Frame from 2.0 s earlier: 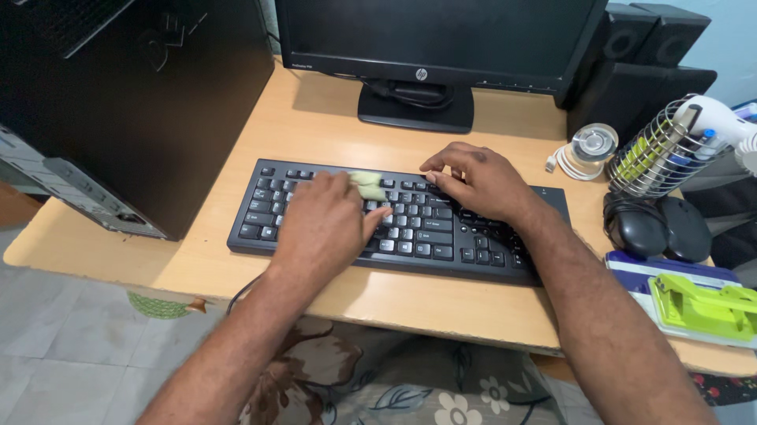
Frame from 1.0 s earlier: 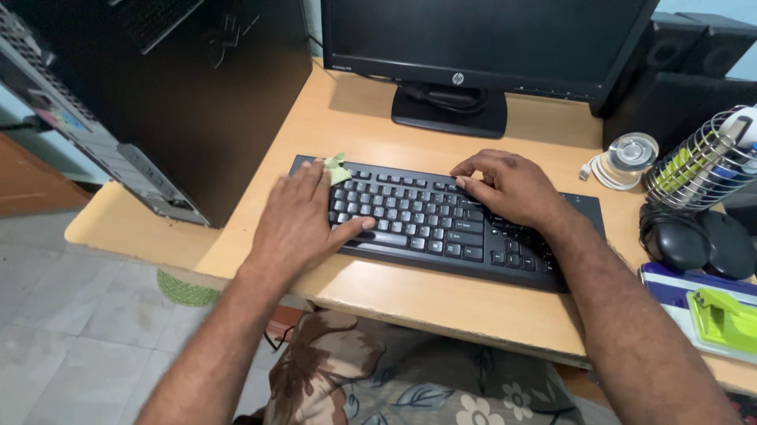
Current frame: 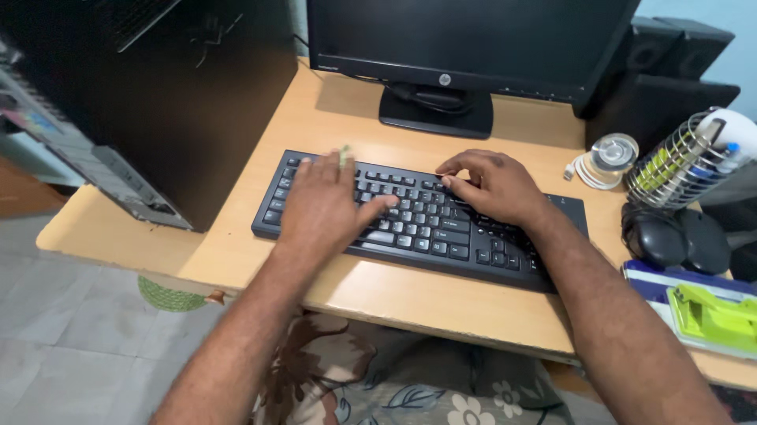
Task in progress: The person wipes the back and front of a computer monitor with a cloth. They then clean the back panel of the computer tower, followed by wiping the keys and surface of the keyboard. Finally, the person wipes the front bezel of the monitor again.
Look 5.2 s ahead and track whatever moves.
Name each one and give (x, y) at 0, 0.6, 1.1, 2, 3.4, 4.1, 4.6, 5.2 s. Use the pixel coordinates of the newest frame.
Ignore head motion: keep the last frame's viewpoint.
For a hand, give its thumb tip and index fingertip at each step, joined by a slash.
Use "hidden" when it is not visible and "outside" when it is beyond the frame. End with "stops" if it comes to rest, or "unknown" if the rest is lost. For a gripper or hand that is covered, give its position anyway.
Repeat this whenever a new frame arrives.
light green cleaning cloth: (344, 157) (425, 182) (445, 199) hidden (407, 182) (471, 223) (459, 196) (509, 180)
black computer keyboard: (420, 220) (420, 220) (416, 212) (410, 206) (408, 208) (395, 212) stops
left hand: (396, 202)/(352, 157) (409, 171)/(424, 131) (370, 162)/(364, 159) (377, 262)/(395, 154) (372, 166)/(374, 160) (405, 270)/(428, 173) (403, 274)/(435, 164) (401, 275)/(436, 162)
right hand: (447, 183)/(444, 172) (444, 188)/(438, 161) (469, 165)/(466, 148) (458, 161)/(467, 167) (408, 180)/(399, 175) (476, 218)/(469, 205) (476, 207)/(469, 194) (525, 178)/(526, 180)

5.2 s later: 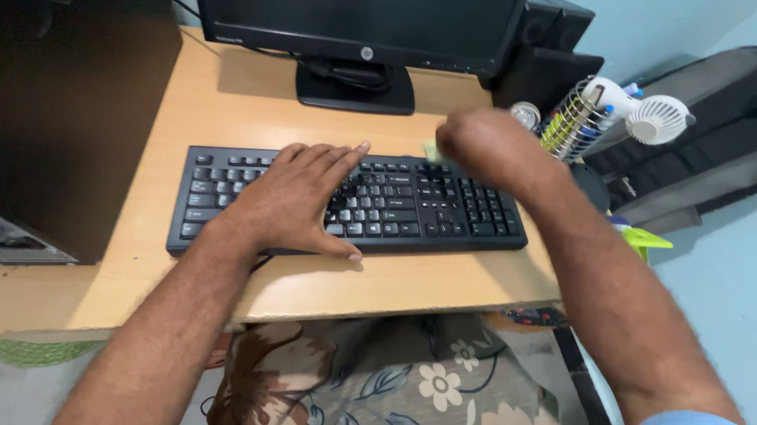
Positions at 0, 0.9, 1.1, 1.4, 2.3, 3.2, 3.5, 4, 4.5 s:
light green cleaning cloth: (433, 152) (404, 182) (415, 249) (396, 255) (239, 276) (434, 208) (445, 207) (466, 219) (465, 228)
left hand: (350, 268)/(362, 144) (350, 272)/(354, 144) (353, 264)/(348, 149) (314, 175)/(279, 156) (305, 167)/(283, 161) (339, 269)/(344, 160) stops
right hand: (448, 148)/(449, 150) (425, 199)/(418, 191) (437, 259)/(426, 247) (412, 258)/(402, 243) (259, 264)/(239, 255) (444, 212)/(437, 200) (465, 213)/(450, 201) (491, 247)/(474, 212) (483, 258)/(466, 226)

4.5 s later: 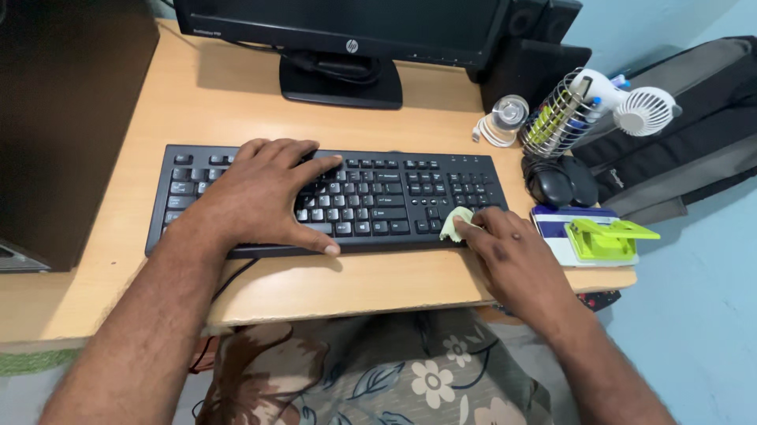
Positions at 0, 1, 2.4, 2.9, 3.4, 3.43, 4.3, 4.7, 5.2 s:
light green cleaning cloth: (457, 224) (442, 189) (374, 167) (353, 200) (355, 199) (356, 203) (312, 176) (262, 207) (249, 217)
left hand: (327, 262)/(335, 158) (328, 265)/(334, 158) (385, 196)/(357, 120) (331, 156)/(317, 176) (381, 259)/(341, 214) (385, 254)/(343, 205) (359, 220)/(305, 161) (332, 239)/(239, 172) (344, 297)/(277, 211)
right hand: (474, 254)/(458, 223) (467, 215)/(447, 190) (385, 155)/(379, 161) (375, 170)/(387, 181) (375, 178)/(367, 155) (375, 177)/(367, 154) (370, 173)/(361, 156) stops

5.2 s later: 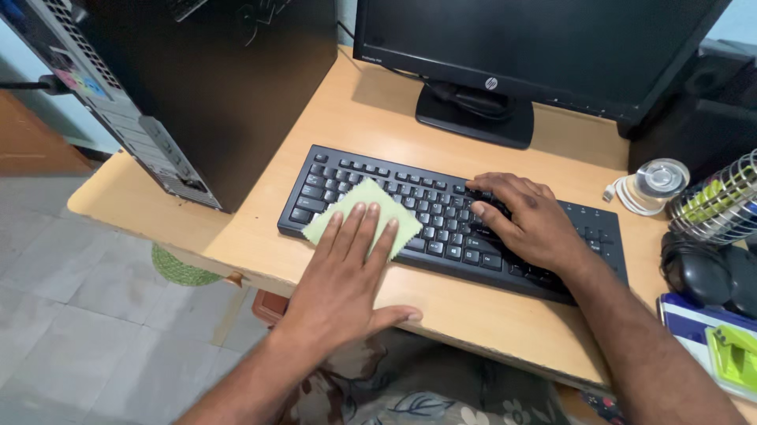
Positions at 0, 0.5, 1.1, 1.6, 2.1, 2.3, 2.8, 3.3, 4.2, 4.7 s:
light green cleaning cloth: (364, 216) (321, 209) (356, 216) (404, 192) (384, 183) (358, 173) (372, 182) (380, 175) (437, 168) (450, 202)
black computer keyboard: (454, 223) (454, 223) (454, 223) (454, 223) (454, 223) (454, 223) (454, 223) (453, 219) (450, 201) (454, 205)
left hand: (422, 315)/(387, 218) (365, 263)/(304, 198) (414, 309)/(381, 226) (452, 278)/(452, 207) (409, 234)/(391, 162) (423, 247)/(404, 178) (410, 229)/(364, 171) (416, 216)/(374, 155) (472, 265)/(474, 171) (426, 261)/(451, 156)
right hand: (476, 208)/(473, 188) (474, 214)/(471, 191) (470, 217)/(472, 191) (475, 212)/(472, 190) (468, 213)/(468, 189) (465, 218)/(465, 187) (461, 218)/(462, 185) (461, 200)/(461, 173) (481, 272)/(490, 169) (454, 247)/(464, 173)

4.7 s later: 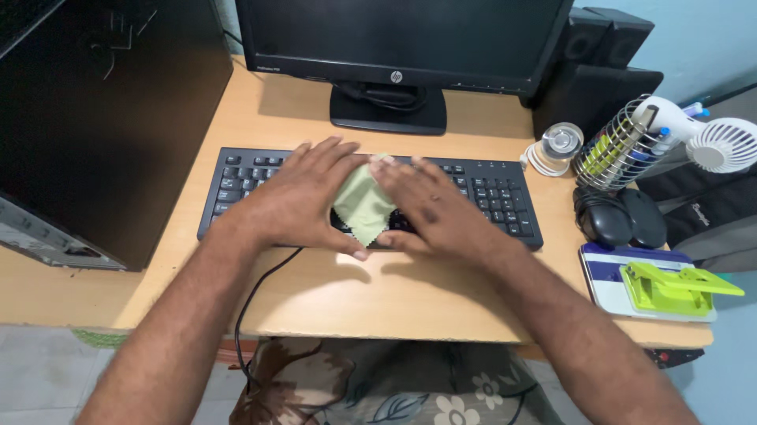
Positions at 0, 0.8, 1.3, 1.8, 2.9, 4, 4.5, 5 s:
light green cleaning cloth: (365, 201) (385, 184) (397, 200) (389, 222) (432, 181) (425, 182) (429, 181) (428, 205)
right hand: (379, 243)/(374, 170) (353, 255)/(370, 190) (374, 279)/(395, 206) (393, 299)/(400, 242) (401, 242)/(416, 181) (401, 221)/(428, 163) (406, 244)/(437, 182) (426, 279)/(443, 224)

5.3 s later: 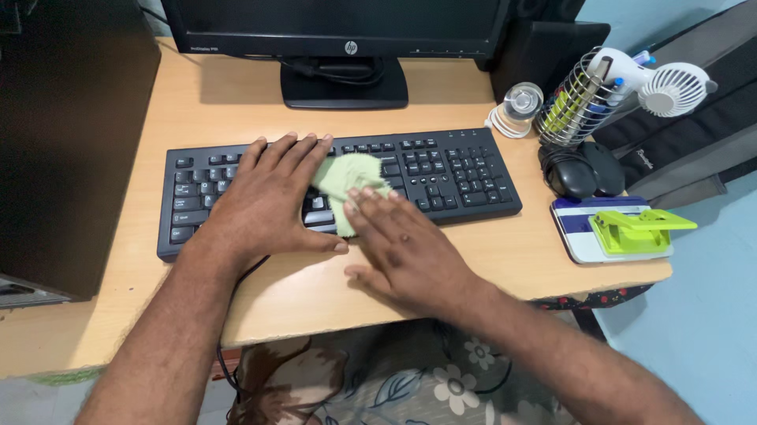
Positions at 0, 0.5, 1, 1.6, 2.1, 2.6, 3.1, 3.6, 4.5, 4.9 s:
light green cleaning cloth: (351, 184) (350, 187) (448, 182) (455, 178) (392, 137) (405, 187) (385, 207) (304, 150) (338, 167) (331, 159)
left hand: (341, 259)/(326, 141) (339, 258)/(326, 137) (340, 264)/(331, 145) (342, 262)/(327, 141) (345, 260)/(326, 137) (343, 265)/(327, 142) (345, 268)/(325, 140) (244, 122)/(230, 72) (323, 191)/(301, 155) (332, 187)/(317, 164)
right hand: (352, 269)/(358, 202) (352, 282)/(346, 211) (444, 257)/(462, 199) (452, 246)/(463, 192) (388, 159)/(401, 118) (421, 185)/(411, 176) (412, 211)/(400, 184) (258, 227)/(253, 172) (338, 191)/(319, 140) (340, 159)/(342, 154)

